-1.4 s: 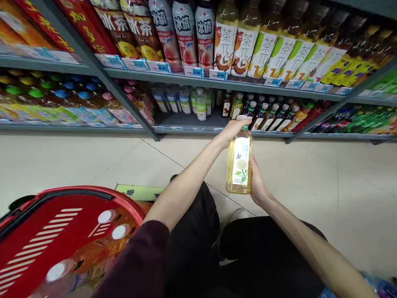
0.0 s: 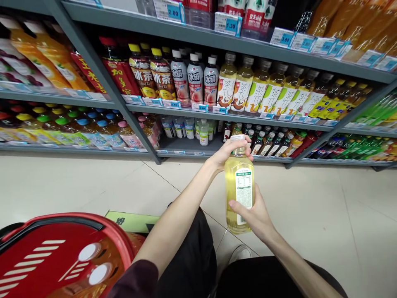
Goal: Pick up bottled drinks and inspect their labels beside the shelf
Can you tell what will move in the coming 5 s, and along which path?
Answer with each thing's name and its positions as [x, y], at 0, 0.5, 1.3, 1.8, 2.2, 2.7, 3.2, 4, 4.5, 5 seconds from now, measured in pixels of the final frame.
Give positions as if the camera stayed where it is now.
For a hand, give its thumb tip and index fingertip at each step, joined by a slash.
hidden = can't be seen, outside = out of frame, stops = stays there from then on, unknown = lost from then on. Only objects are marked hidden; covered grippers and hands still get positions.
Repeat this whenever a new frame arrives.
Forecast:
yellow tea bottle with flower label: [239, 189] [233, 191] [236, 191] [240, 187] [249, 196] [240, 209] [245, 203] [243, 196] [267, 216] [267, 205]
left hand: [248, 141]/[249, 141] [250, 144]/[253, 142] [250, 144]/[252, 142] [250, 141]/[243, 136] [253, 142]/[255, 139] [255, 149]/[267, 141] [256, 148]/[260, 143] [256, 149]/[251, 153] [264, 147]/[266, 143] [259, 146]/[263, 156]
right hand: [229, 201]/[240, 183] [219, 214]/[242, 184] [220, 211]/[239, 186] [225, 203]/[243, 181] [256, 198]/[236, 190] [262, 186]/[229, 197] [259, 179]/[231, 187] [249, 185]/[238, 183] [269, 203]/[237, 198] [271, 201]/[241, 196]

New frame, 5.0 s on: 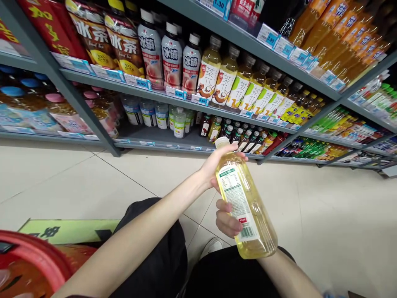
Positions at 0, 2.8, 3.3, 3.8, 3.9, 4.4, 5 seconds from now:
yellow tea bottle with flower label: [244, 203] [196, 129] [200, 125] [196, 126] stops
left hand: [238, 143]/[241, 153] [190, 128]/[197, 119] [194, 130]/[201, 120] [130, 178]/[139, 174] [11, 200]/[14, 189] outside outside

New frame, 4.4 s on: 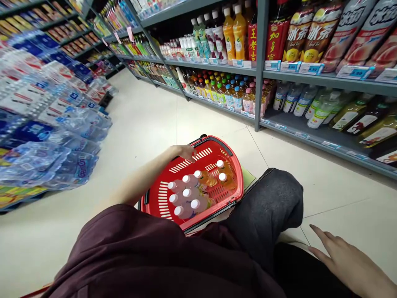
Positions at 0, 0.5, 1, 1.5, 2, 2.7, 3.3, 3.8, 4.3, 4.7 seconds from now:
yellow tea bottle with flower label: [207, 180] [207, 180] [208, 177] [228, 177] [352, 173] outside outside outside outside outside
left hand: [193, 163]/[194, 160] [200, 181]/[207, 176] [201, 178]/[208, 176] unknown
right hand: [313, 243]/[310, 228] [314, 241]/[310, 226] [313, 240]/[310, 225] [313, 239]/[313, 223] [304, 217]/[320, 184] outside outside outside/[394, 200] outside/[387, 196] outside/[393, 200]

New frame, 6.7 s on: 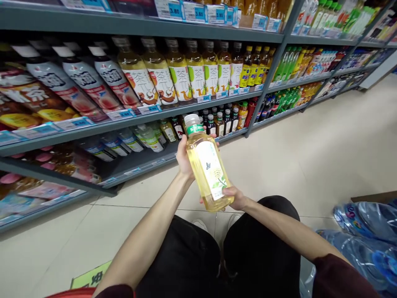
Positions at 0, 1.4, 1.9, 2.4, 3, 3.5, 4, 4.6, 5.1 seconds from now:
yellow tea bottle with flower label: [208, 167] [208, 184] [210, 185] [205, 190] [206, 190] [206, 190] [212, 186] [219, 185] [214, 195]
left hand: [185, 131]/[207, 130] [199, 151]/[211, 151] [194, 144]/[204, 144] [196, 154]/[203, 151] [198, 153]/[205, 151] [200, 152]/[206, 149] [210, 149]/[209, 151] [214, 146]/[214, 150] [221, 157]/[218, 160]
right hand: [220, 193]/[201, 184] [207, 197]/[211, 185] [223, 175]/[198, 191] [217, 183]/[206, 188] [214, 186]/[205, 186] [214, 183]/[203, 189] [218, 173]/[206, 180] [218, 175]/[203, 188] [218, 172]/[202, 188]

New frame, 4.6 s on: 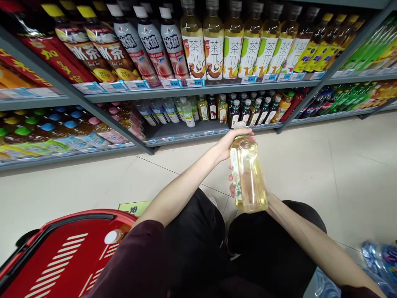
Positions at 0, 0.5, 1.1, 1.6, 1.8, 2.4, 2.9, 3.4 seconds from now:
yellow tea bottle with flower label: [247, 171] [241, 178] [242, 178] [242, 179] [242, 179] [238, 179] [245, 160] [232, 150]
left hand: [253, 130]/[252, 135] [259, 143]/[253, 145] [257, 142]/[251, 146] [256, 143]/[252, 146] [257, 142]/[251, 146] [257, 142]/[253, 140] [250, 136]/[238, 140] [240, 129]/[229, 130]
right hand: [248, 161]/[230, 169] [248, 158]/[230, 169] [250, 157]/[229, 169] [250, 158]/[229, 166] [250, 157]/[230, 167] [250, 161]/[232, 163] [235, 173]/[252, 151] [254, 187]/[250, 169]

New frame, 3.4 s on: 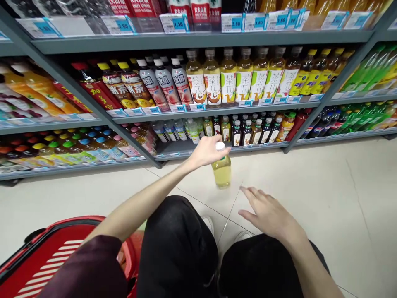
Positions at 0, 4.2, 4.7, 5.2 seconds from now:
yellow tea bottle with flower label: [221, 167] [207, 134] stops
left hand: [229, 147]/[219, 148] [19, 290]/outside outside outside/[77, 278]

